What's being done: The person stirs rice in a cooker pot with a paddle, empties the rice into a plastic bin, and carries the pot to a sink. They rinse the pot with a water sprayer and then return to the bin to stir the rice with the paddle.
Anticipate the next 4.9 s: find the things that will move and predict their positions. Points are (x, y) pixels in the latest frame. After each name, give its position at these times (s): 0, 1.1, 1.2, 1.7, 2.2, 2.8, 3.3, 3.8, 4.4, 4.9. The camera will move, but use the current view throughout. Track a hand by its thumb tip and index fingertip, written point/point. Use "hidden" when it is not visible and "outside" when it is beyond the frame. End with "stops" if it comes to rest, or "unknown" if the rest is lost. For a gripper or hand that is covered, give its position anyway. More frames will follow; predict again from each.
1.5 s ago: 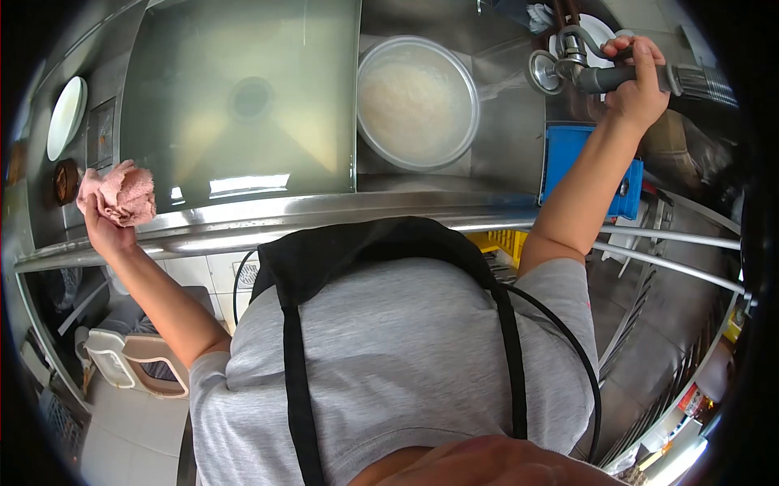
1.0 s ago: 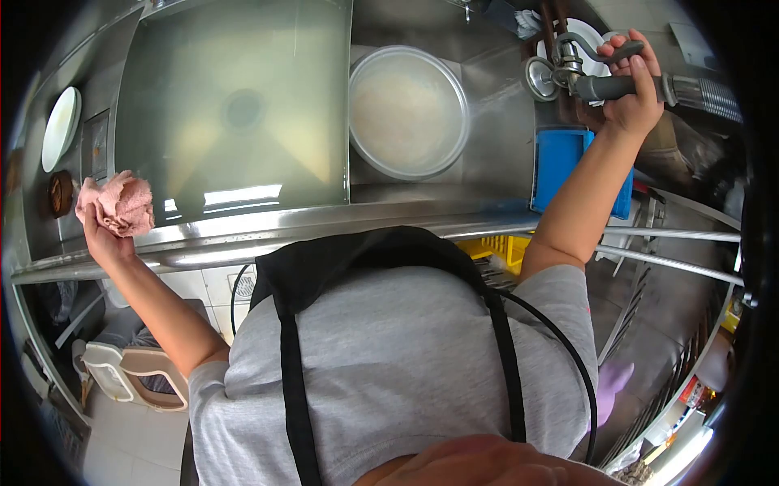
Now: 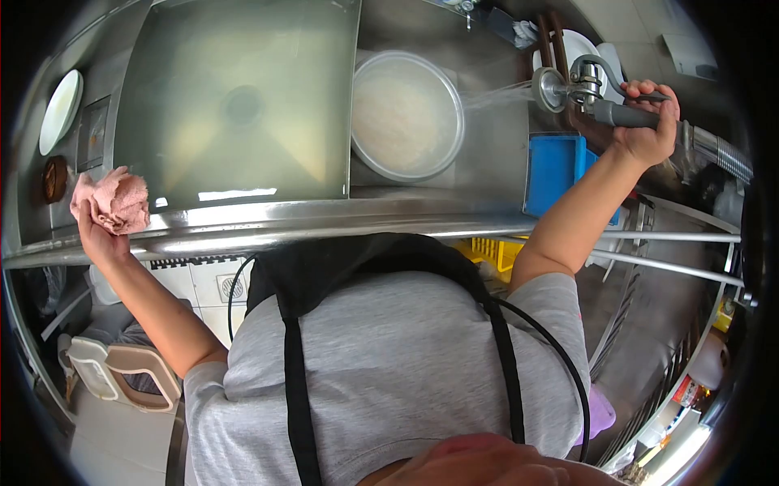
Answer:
metal water sprayer with gray handle: (600, 106) (579, 121) (585, 122) (593, 93) (591, 98) (589, 99) (587, 99) (584, 103) (580, 102) (573, 76)
left hand: (84, 200)/(87, 180) (85, 206)/(85, 190) stops
right hand: (667, 104)/(658, 86) (663, 123)/(644, 98) (668, 127)/(651, 102) (666, 100)/(654, 80) (667, 107)/(653, 88) (662, 102)/(650, 76) (660, 98)/(643, 77) (649, 100)/(641, 84) (641, 96)/(635, 81) (639, 86)/(632, 72)

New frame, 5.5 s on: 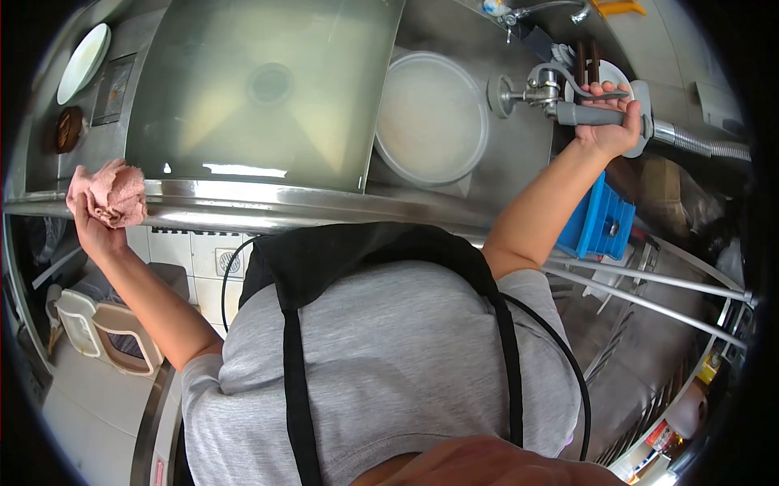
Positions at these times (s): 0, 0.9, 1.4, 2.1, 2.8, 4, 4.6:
metal water sprayer with gray handle: (560, 107) (733, 222) (691, 155) (593, 107) (578, 146) (525, 63) (554, 105)

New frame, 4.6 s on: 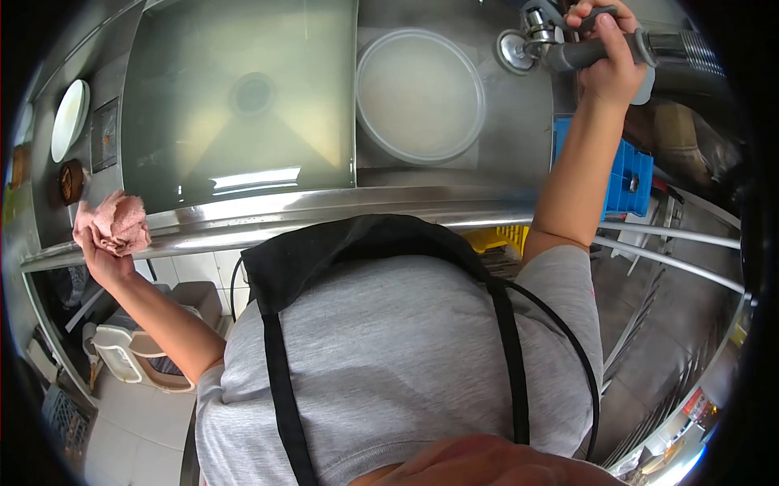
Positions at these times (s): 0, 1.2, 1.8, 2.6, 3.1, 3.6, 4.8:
pink cloth: (116, 222) (115, 225) (116, 225) (184, 270) (233, 427) (293, 457) (369, 464)
metal water sprayer with gray handle: (555, 53) (531, 23) (509, 42) outside hidden hidden hidden
left hand: (85, 228)/(86, 210) (85, 230)/(86, 209) (86, 229)/(88, 209) (163, 287)/(154, 282) (230, 439)/(224, 437) (297, 464)/(295, 464) (371, 467)/(372, 463)
right hand: (607, 18)/(600, 1) outside outside outside (101, 51)/(109, 15) (155, 444)/(150, 442) (281, 440)/(281, 438)

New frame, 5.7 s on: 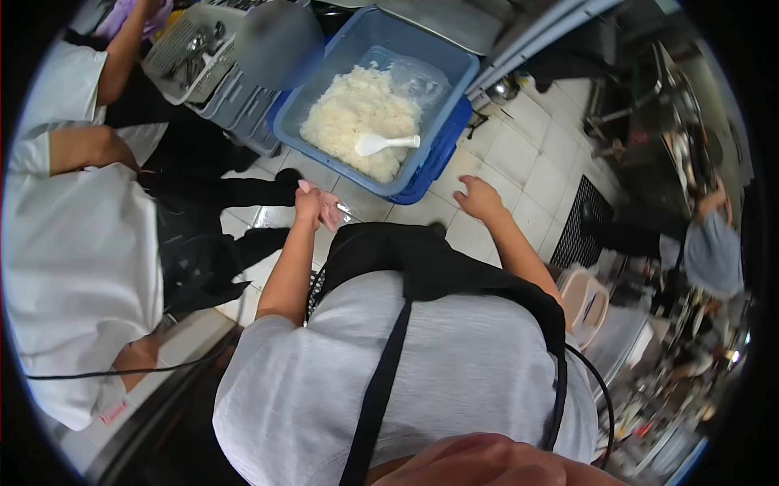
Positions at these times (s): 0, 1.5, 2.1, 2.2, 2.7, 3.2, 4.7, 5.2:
pink cloth: (326, 208) (312, 149) stops
white rice paddle: (383, 143) (401, 99) (392, 88) (351, 86) (338, 82) (348, 79) (346, 108) (318, 61)
left hand: (316, 189)/(312, 185) (320, 147)/(310, 150) stops
right hand: (457, 194)/(462, 180) (420, 92)/(416, 93) (403, 78)/(400, 81) (366, 78)/(363, 80) (356, 75)/(351, 73) (359, 73)/(358, 73) (349, 88)/(340, 86) (310, 61)/(314, 68)

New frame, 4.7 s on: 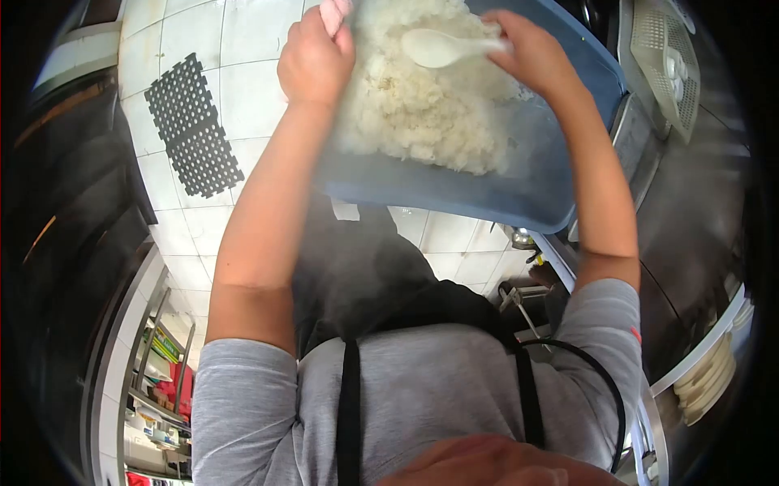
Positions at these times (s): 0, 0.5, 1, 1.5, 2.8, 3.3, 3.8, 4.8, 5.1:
white rice paddle: (453, 47) outside outside outside (381, 85) (370, 68) (370, 68) (506, 162) (467, 175)
clear plastic bag: (526, 140) (526, 140) (526, 140) (526, 140) (526, 140) (550, 113) (583, 75) (550, 75) (550, 75)
blue plastic bin of rice: (469, 103) (466, 91) (458, 91) (451, 86) (472, 100) (475, 101) (467, 97) (457, 89) (454, 86)
right hand: (497, 42)/(495, 26) outside outside outside/(402, 4) (356, 100)/(368, 82) (532, 139)/(534, 132) (511, 50)/(513, 21) (515, 167)/(516, 164) (447, 159)/(453, 169)

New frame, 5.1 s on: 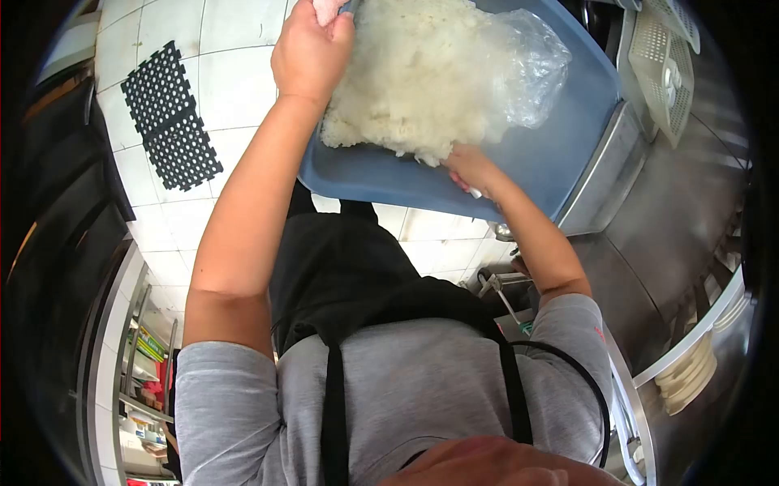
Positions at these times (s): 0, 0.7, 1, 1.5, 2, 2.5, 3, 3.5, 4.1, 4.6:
white rice paddle: (460, 174) (438, 86) (570, 115) (491, 137) (517, 126) (512, 121) (454, 151) hidden hidden (464, 184)
blue plastic bin of rice: (458, 87) (462, 95) (467, 101) (470, 105) (468, 110) (464, 107) (455, 100) stops
left hand: (349, 13)/(321, 4) (348, 11)/outside (350, 14)/(327, 2) (352, 12)/(324, 1) (351, 12)/(322, 2) (347, 16)/(326, 5) (343, 19)/(318, 19) (344, 14)/(321, 6) (341, 14)/outside (340, 18)/(320, 7)
right hand: (440, 157)/(445, 167) (450, 114)/(447, 101) (583, 133)/(580, 126) (501, 143)/(502, 125) (534, 139)/(530, 121) (516, 131)/(519, 114) (451, 155)/(445, 156) (479, 75)/(478, 61) (495, 71)/(493, 62) (442, 172)/(452, 177)

